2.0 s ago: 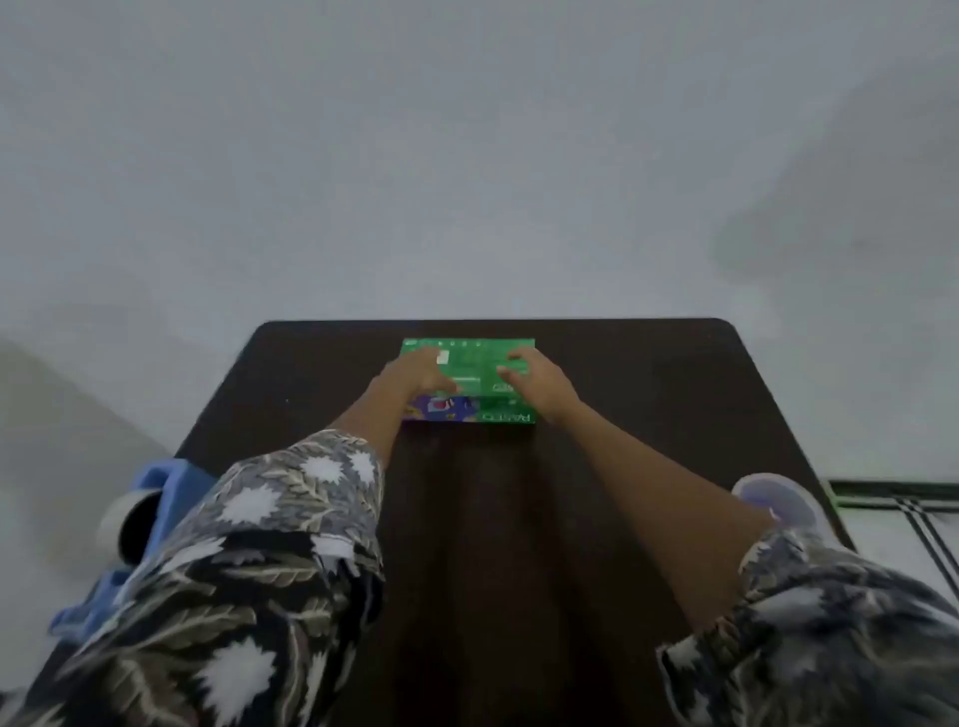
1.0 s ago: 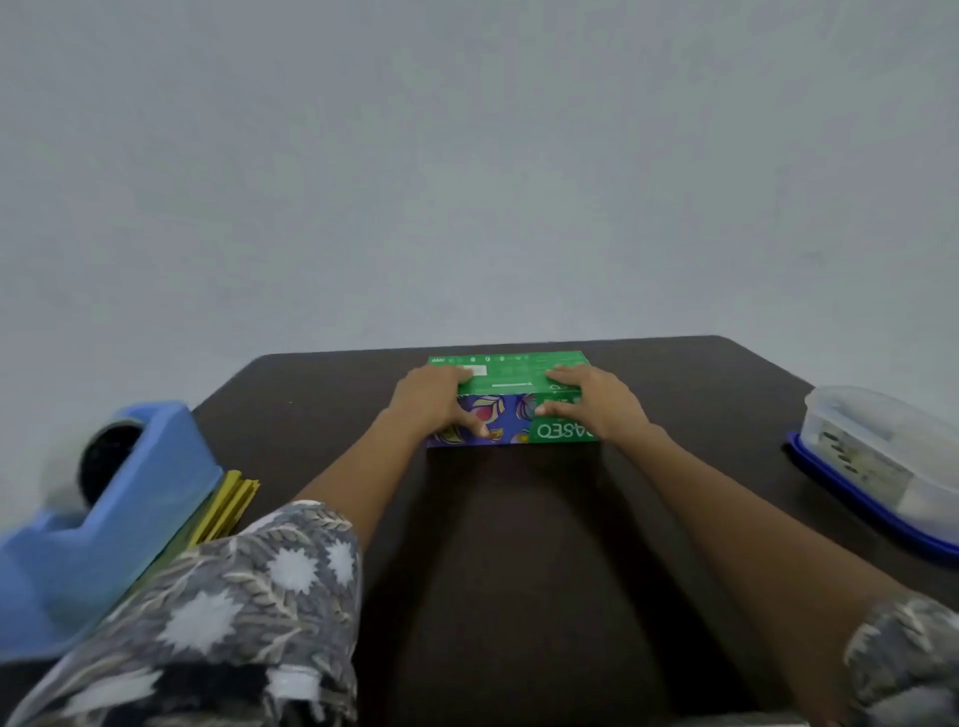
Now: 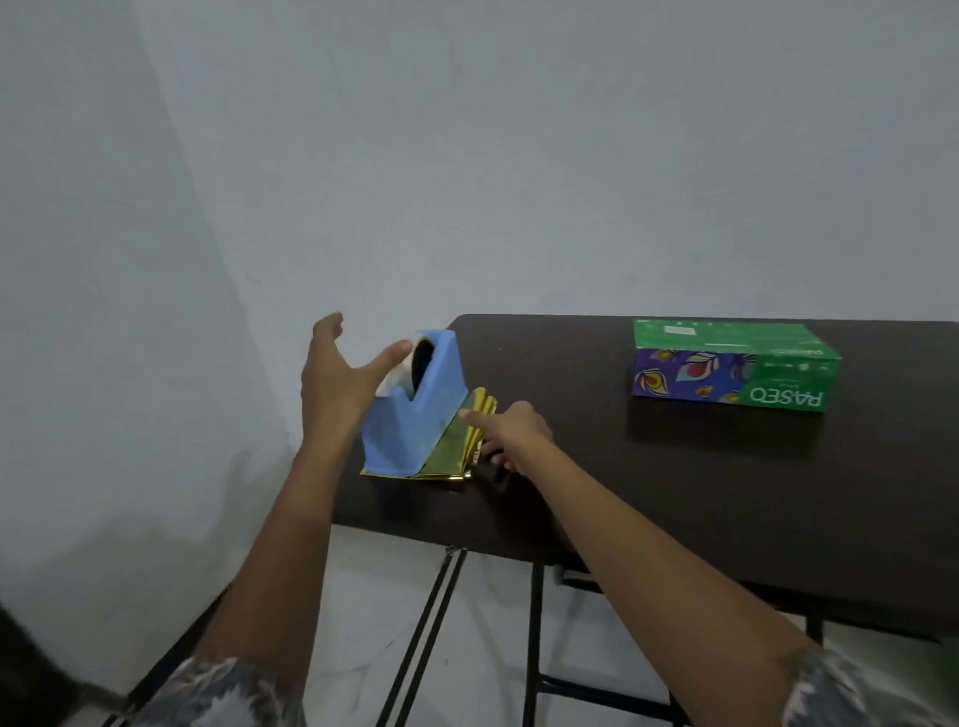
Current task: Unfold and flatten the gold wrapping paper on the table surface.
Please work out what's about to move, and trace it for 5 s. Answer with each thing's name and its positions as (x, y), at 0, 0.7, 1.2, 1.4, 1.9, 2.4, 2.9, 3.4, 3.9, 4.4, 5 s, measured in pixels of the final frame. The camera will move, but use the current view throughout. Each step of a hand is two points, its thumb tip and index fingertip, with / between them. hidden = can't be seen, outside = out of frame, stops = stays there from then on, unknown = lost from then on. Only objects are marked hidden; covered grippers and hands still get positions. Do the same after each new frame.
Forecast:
green tissue box: (730, 364) (730, 364) (730, 364) (730, 364) (729, 362) (851, 386) outside stops
gold foil wrapping paper: (450, 445) (502, 422) (622, 424) (602, 442) (598, 439) (601, 433) (655, 412) (622, 358) (697, 348) (673, 361) (609, 390)
left hand: (406, 340)/(337, 309) (427, 422)/(372, 383) (560, 370)/(528, 336) (677, 410)/(643, 381) (676, 419)/(645, 399) (676, 418)/(645, 403) (705, 344)/(702, 334) (602, 322)/(626, 329) (589, 290)/(577, 267) (728, 298)/(745, 284) (612, 284)/(609, 287)
right hand: (463, 407)/(489, 430) (527, 418)/(546, 416) (659, 413)/(673, 420) (717, 393)/(730, 403) (749, 377)/(775, 351) (826, 397)/(866, 372) (830, 362)/(860, 330) (681, 432)/(699, 423) (810, 354)/(844, 325) (849, 287)/(820, 280) (671, 437)/(655, 431)

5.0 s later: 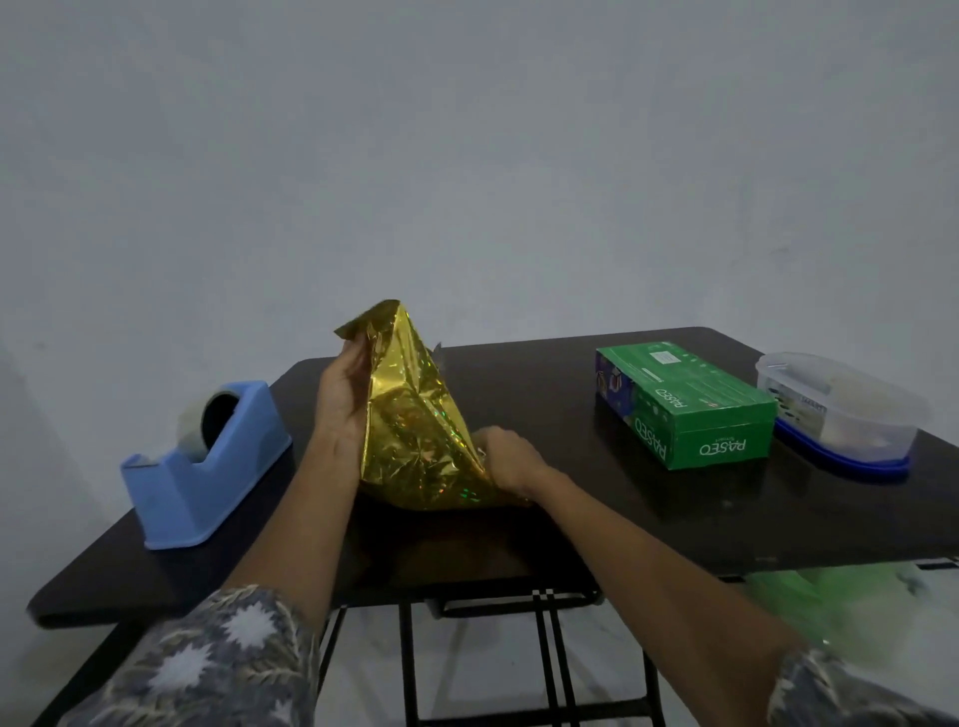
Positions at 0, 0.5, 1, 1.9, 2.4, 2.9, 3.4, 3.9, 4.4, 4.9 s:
gold foil wrapping paper: (412, 423) (483, 390) (465, 402) (448, 419) (466, 429) (495, 436) (489, 454) (474, 456) (494, 455) (510, 453)
left hand: (376, 329)/(389, 329) (318, 381)/(331, 370) (486, 370)/(458, 362) (382, 403)/(378, 419) (451, 358)/(451, 351) (516, 448)/(491, 393) (440, 414)/(440, 416) (460, 438)/(439, 429) (492, 460)/(451, 442) (516, 397)/(494, 384)
right hand: (466, 458)/(457, 454) (569, 355)/(574, 356) (530, 355)/(536, 354) (505, 436)/(495, 436) (521, 421)/(531, 414) (496, 416)/(514, 393) (495, 449)/(542, 428) (490, 439)/(504, 408) (521, 430)/(543, 414) (525, 424)/(548, 426)

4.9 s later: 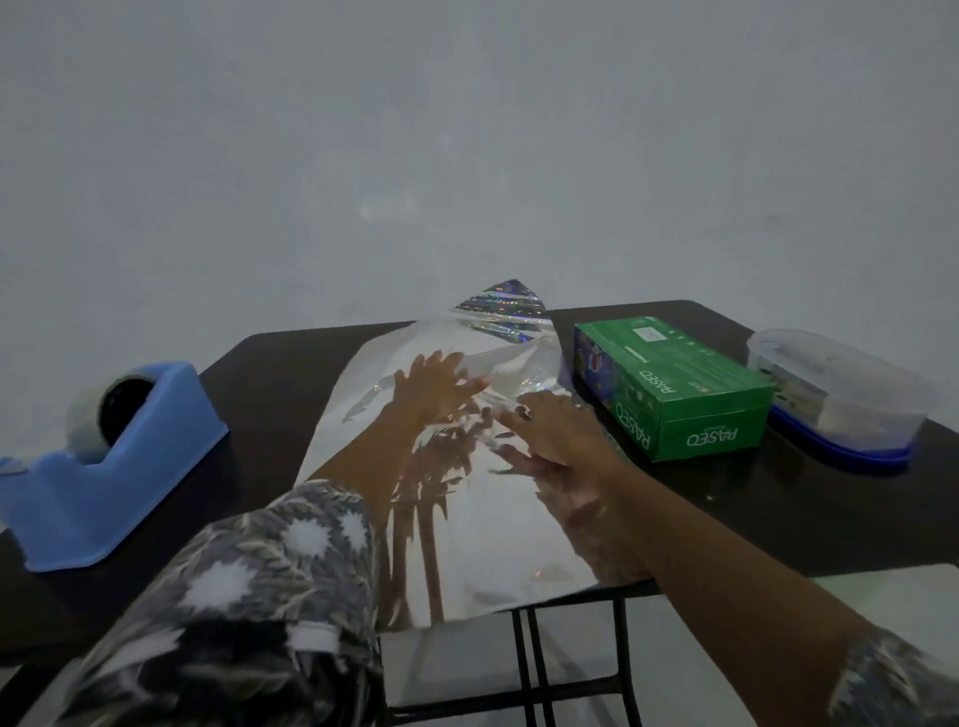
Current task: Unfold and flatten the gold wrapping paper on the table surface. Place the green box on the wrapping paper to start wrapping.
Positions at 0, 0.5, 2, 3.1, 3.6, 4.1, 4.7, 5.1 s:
green tissue box: (668, 387) (668, 387) (668, 387) (586, 299) (487, 364) (469, 378) (472, 383) (477, 378)
gold foil wrapping paper: (477, 444) (482, 439) (474, 435) (496, 448) (480, 458) stops
left hand: (487, 378)/(463, 362) (498, 383)/(479, 378) (471, 348)/(460, 337) (510, 415)/(487, 398) (418, 320)/(419, 356) (415, 364)/(397, 381) (415, 371)/(394, 381) (419, 363)/(402, 370)
right hand: (496, 409)/(523, 409) (516, 356)/(520, 341) (500, 376)/(510, 382) (568, 309)/(627, 222) (481, 383)/(481, 267) (580, 336)/(576, 360) (571, 381)/(570, 369) (570, 394)/(570, 383)

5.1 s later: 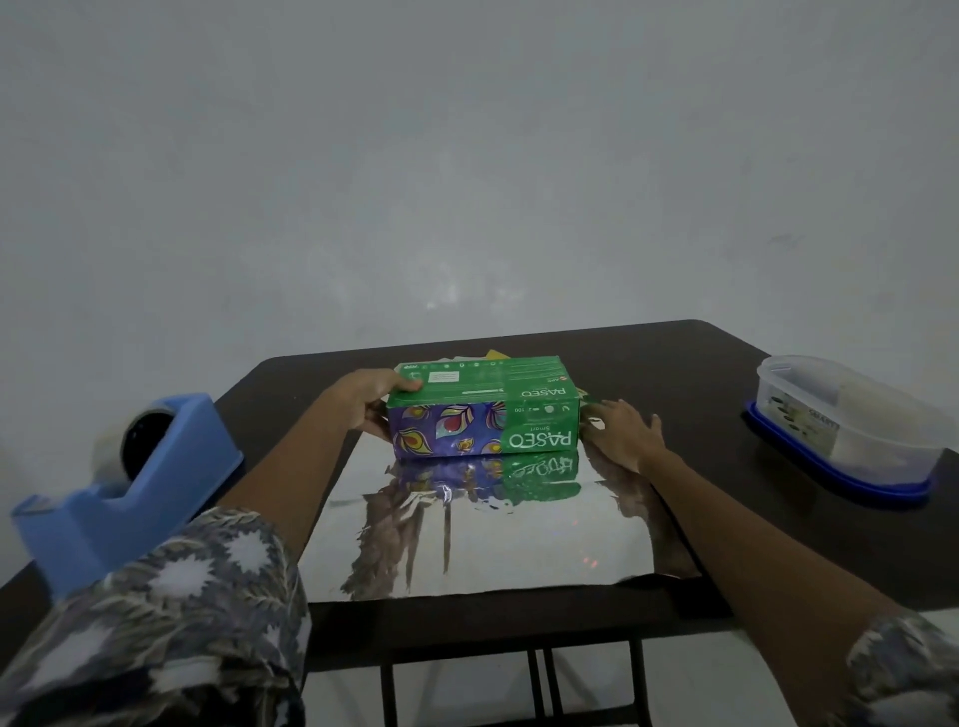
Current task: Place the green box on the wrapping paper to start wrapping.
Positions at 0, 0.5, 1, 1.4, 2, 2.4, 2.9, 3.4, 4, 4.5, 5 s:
gold foil wrapping paper: (487, 487) (496, 478) (490, 481) (490, 483) (488, 490) (500, 478) (502, 467) (502, 467) (494, 480) (498, 490) (490, 460)
left hand: (427, 394)/(410, 400) (521, 426)/(506, 373) (505, 442)/(510, 370) (506, 445)/(510, 371) (506, 447)/(510, 374) (504, 443)/(507, 369) (503, 428)/(506, 364) (511, 429)/(500, 371) (421, 340)/(418, 346) (431, 359)/(428, 360) (427, 323)/(434, 313)
right hand: (577, 421)/(577, 409) (582, 410)/(575, 403) (584, 370)/(595, 362) (554, 373)/(556, 362) (565, 372)/(567, 373) (590, 364)/(594, 350) (592, 436)/(594, 413) (597, 428)/(595, 416) (564, 338)/(566, 343) (555, 352)/(561, 356) (511, 321)/(490, 274)

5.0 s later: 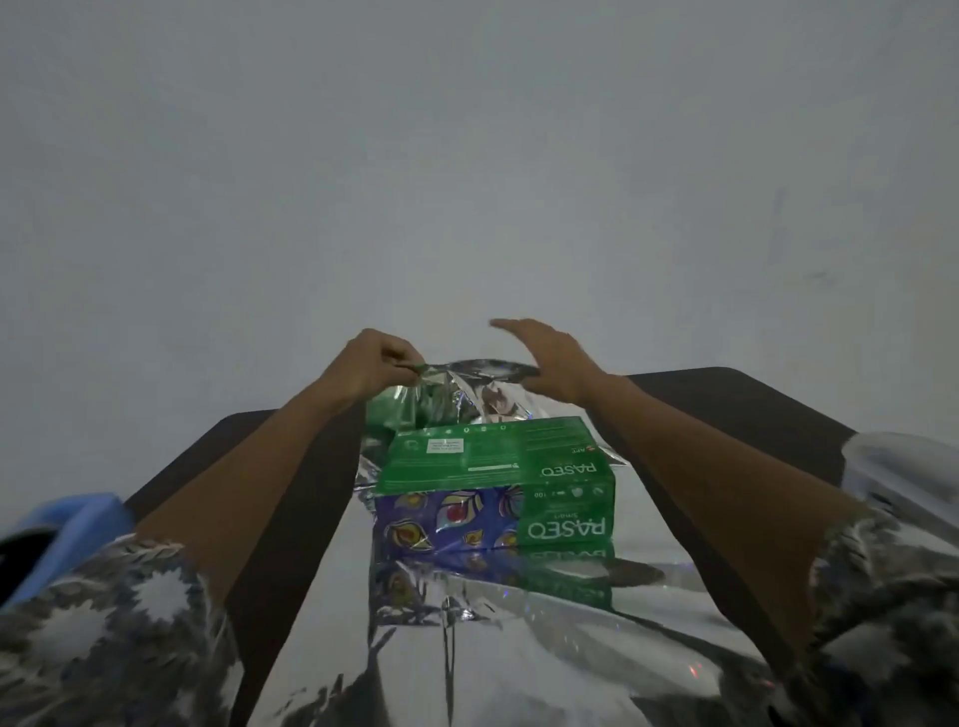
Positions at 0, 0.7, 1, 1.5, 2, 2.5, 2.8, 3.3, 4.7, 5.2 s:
green tissue box: (493, 487) (493, 487) (497, 492) (502, 497) (501, 518) stops
gold foil wrapping paper: (498, 570) (505, 595) (513, 584) (513, 591) (511, 593) (506, 602) (504, 600) (498, 597) (494, 588) (494, 589)
left hand: (415, 384)/(424, 372) (480, 476)/(482, 427) (520, 521)/(513, 437) (530, 519)/(517, 444) (442, 440)/(456, 435) (443, 464)/(453, 454) (446, 532)/(437, 460) (465, 528)/(438, 471) (441, 526)/(433, 480) (457, 510)/(442, 475)
right hand: (520, 379)/(494, 321) (519, 390)/(516, 387) (515, 403)/(514, 398) (511, 413)/(509, 411) (544, 423)/(516, 419) (544, 503)/(533, 454) (543, 503)/(536, 452) (546, 543)/(658, 442) (529, 493)/(523, 460) (547, 529)/(541, 503)

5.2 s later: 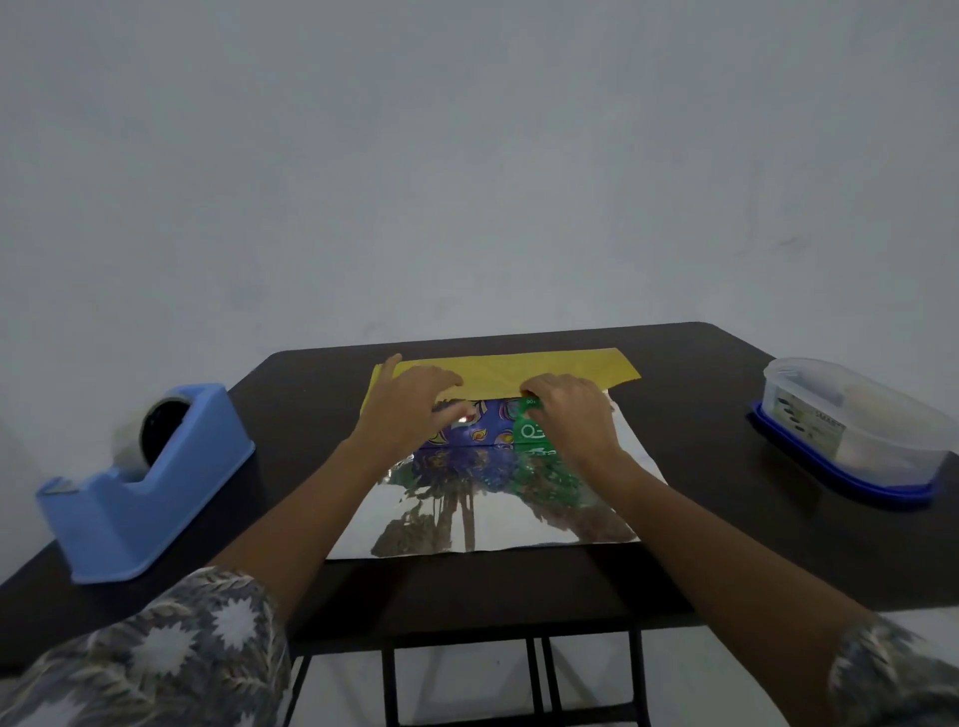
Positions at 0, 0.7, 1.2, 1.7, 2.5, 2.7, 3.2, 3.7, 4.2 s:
left hand: (469, 400)/(458, 380) (458, 392)/(458, 391) (499, 421)/(467, 384) (499, 410)/(472, 379) (459, 411)/(461, 373) (459, 410)/(456, 378) (457, 406)/(453, 380) (455, 407)/(452, 381) (438, 420)/(433, 340)
right hand: (535, 423)/(531, 403) (603, 364)/(623, 337) (505, 468)/(564, 399) (507, 474)/(549, 414) (536, 392)/(530, 369) (536, 390)/(530, 368) (561, 405)/(557, 391) (570, 372)/(572, 349) (462, 411)/(475, 335)

